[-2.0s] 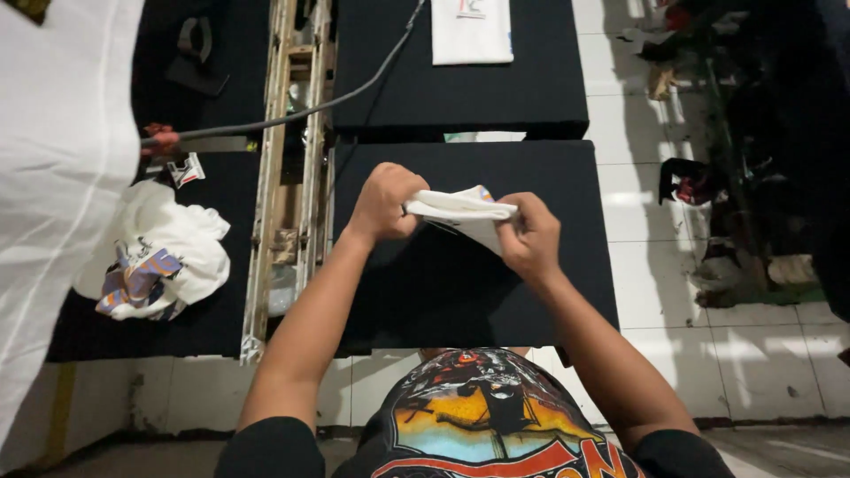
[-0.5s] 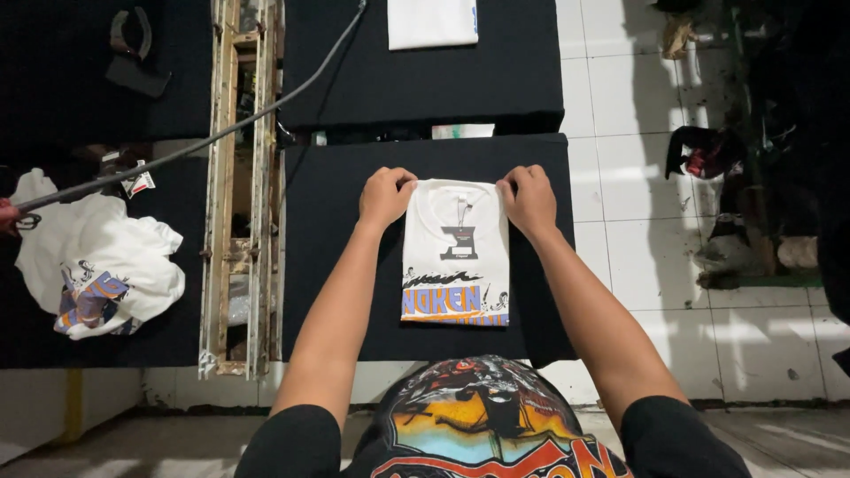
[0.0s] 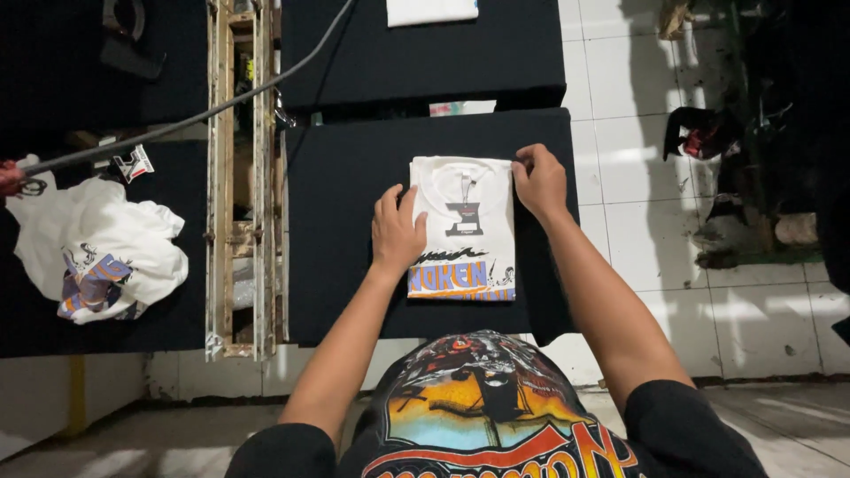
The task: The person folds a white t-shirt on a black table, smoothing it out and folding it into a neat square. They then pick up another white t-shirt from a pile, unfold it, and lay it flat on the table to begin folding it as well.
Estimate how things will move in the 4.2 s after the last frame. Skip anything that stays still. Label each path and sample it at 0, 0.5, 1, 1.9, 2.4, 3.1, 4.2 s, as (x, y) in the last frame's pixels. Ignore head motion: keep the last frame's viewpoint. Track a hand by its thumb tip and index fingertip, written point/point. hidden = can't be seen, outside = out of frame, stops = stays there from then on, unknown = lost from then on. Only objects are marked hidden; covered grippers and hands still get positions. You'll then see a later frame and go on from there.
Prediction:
left hand: (423, 215)/(414, 188) (419, 271)/(407, 251) (412, 282)/(401, 263) (427, 273)/(411, 244) (442, 204)/(424, 167) (468, 252)/(429, 219) (446, 267)/(443, 245)
right hand: (516, 164)/(522, 154) (509, 195)/(521, 183) (511, 237)/(527, 224) (453, 276)/(479, 233) (499, 173)/(501, 149) (486, 222)/(485, 187) (486, 220)/(488, 222)

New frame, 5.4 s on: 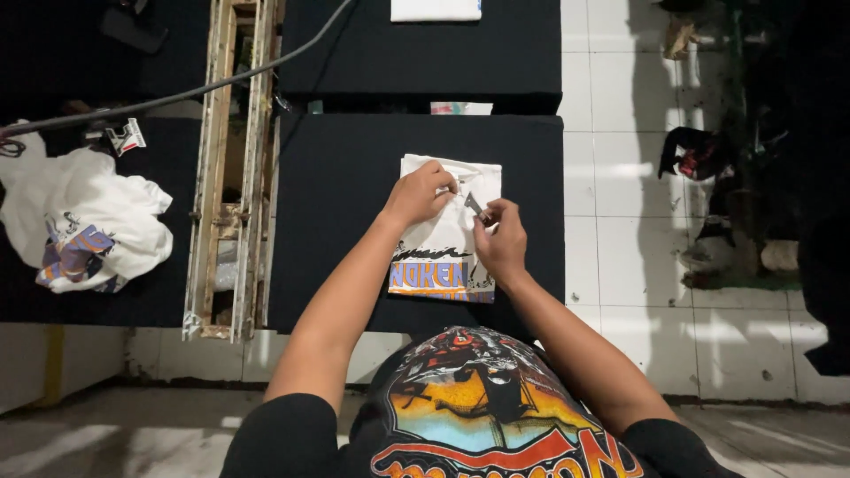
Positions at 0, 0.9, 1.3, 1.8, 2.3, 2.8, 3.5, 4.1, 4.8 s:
left hand: (452, 197)/(452, 194) (450, 187)/(450, 184) (440, 191)/(440, 189) (437, 191)/(438, 189) (432, 191)/(445, 175) (438, 199)/(433, 166) (447, 213)/(439, 167) (456, 206)/(443, 163) (448, 218)/(428, 171)
right hand: (479, 219)/(493, 206) (459, 229)/(470, 204) (449, 235)/(474, 199) (449, 236)/(470, 205) (448, 240)/(458, 209) (469, 208)/(476, 171) (448, 244)/(458, 201) (454, 205)/(462, 162) (454, 210)/(476, 163)

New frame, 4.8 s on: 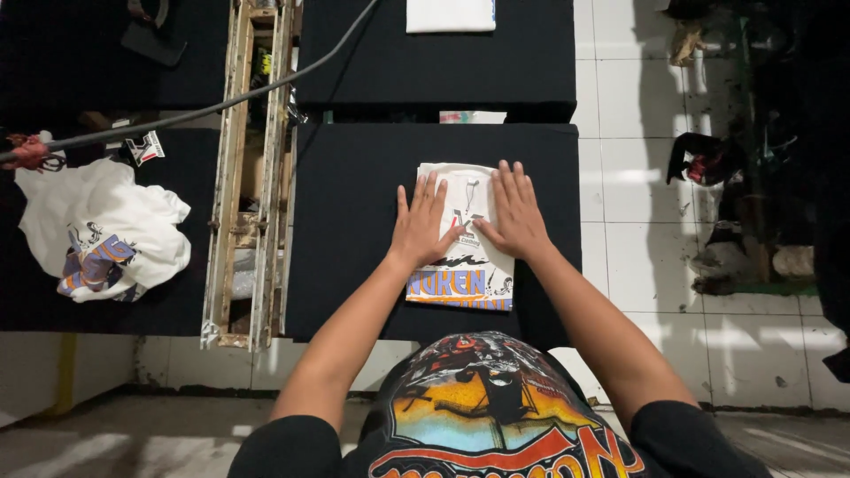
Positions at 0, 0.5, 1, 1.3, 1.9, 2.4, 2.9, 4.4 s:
left hand: (466, 229)/(446, 182) (463, 230)/(438, 185) (448, 309)/(431, 258) (440, 302)/(420, 256) (426, 319)/(413, 289) (426, 306)/(405, 283) (416, 289)/(405, 287) (434, 198)/(422, 184)
right hand: (471, 221)/(493, 174) (477, 234)/(502, 184) (465, 304)/(491, 249) (480, 295)/(507, 254) (487, 291)/(518, 279) (488, 288)/(508, 292) (489, 291)/(504, 286) (490, 216)/(513, 192)

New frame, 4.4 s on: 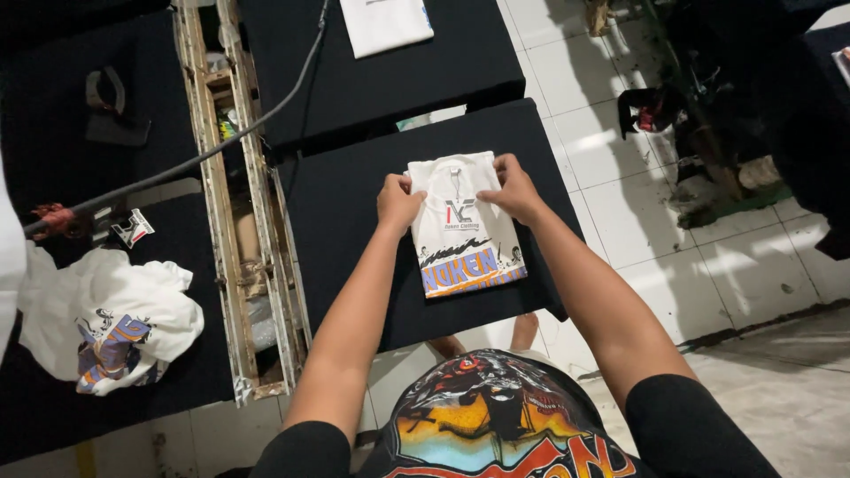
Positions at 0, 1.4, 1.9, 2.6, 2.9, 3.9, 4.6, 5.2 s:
folded white printed t-shirt: (465, 226) outside outside outside outside outside outside outside
left hand: (423, 194)/(407, 185) outside outside outside outside outside outside outside
right hand: (479, 195)/(493, 168) outside outside outside outside outside outside outside

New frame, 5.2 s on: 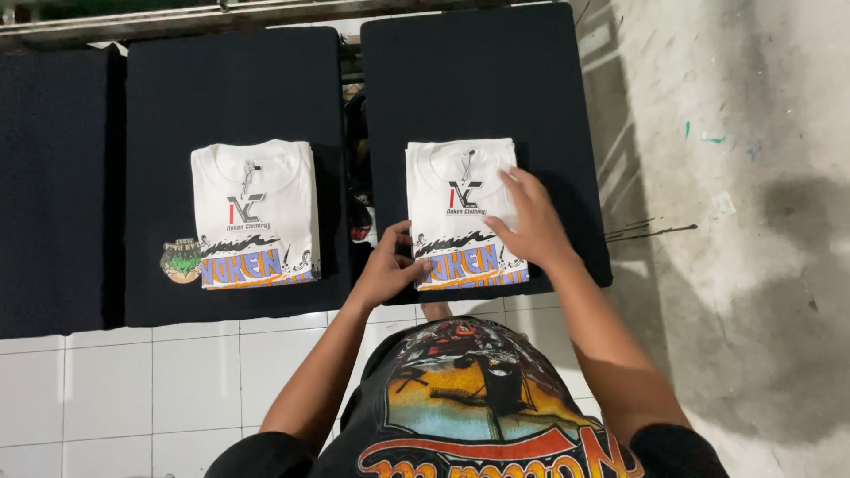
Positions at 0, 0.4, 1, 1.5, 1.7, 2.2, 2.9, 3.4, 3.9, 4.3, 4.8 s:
left hand: (428, 266)/(409, 224) (430, 273)/(406, 231) (423, 277)/(401, 251) (442, 333)/(416, 334) (464, 419)/(439, 430) outside outside outside outside outside outside
right hand: (485, 219)/(498, 174) (419, 194)/(421, 149) (441, 219)/(443, 162) (442, 244)/(434, 190) (440, 243)/(434, 185) (473, 369)/(443, 345) outside outside outside outside outside

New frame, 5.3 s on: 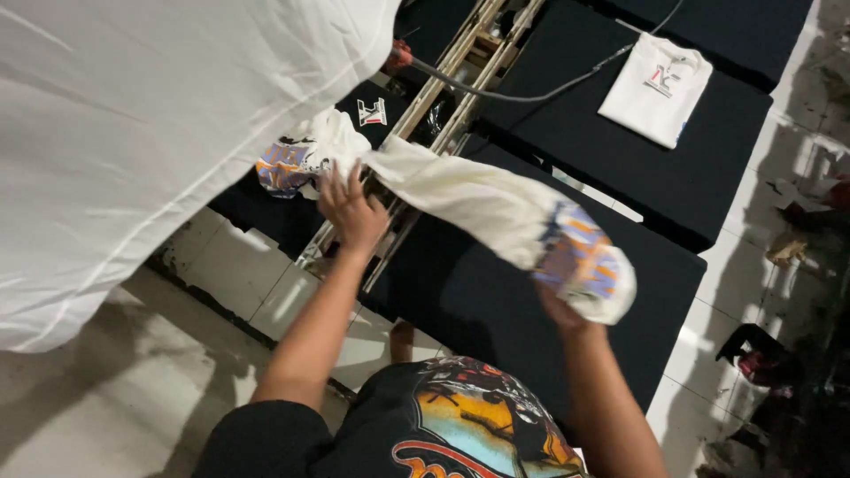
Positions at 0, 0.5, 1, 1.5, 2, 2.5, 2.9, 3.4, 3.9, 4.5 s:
crumpled white printed t-shirt: (518, 226) (695, 324) (575, 299) (599, 309) (600, 309) (603, 305) (605, 303) (598, 302) (592, 308) (576, 321)
left hand: (370, 197)/(357, 161) (420, 193)/(405, 164) (546, 305)/(543, 266) (565, 302)/(575, 283) (537, 267)/(561, 267) (530, 319)/(553, 324) (537, 317)/(556, 316) (535, 319)/(551, 318) (488, 267)/(495, 256) (398, 73)/(384, 42)
right hand: (510, 277)/(548, 232) (615, 292)/(643, 280) (582, 327)/(614, 311) (661, 346)/(665, 350) (729, 339)/(730, 334) (596, 355)/(607, 335) (558, 335)/(559, 337) (577, 294)/(591, 285) (577, 350)/(573, 342) (627, 295)/(631, 302)

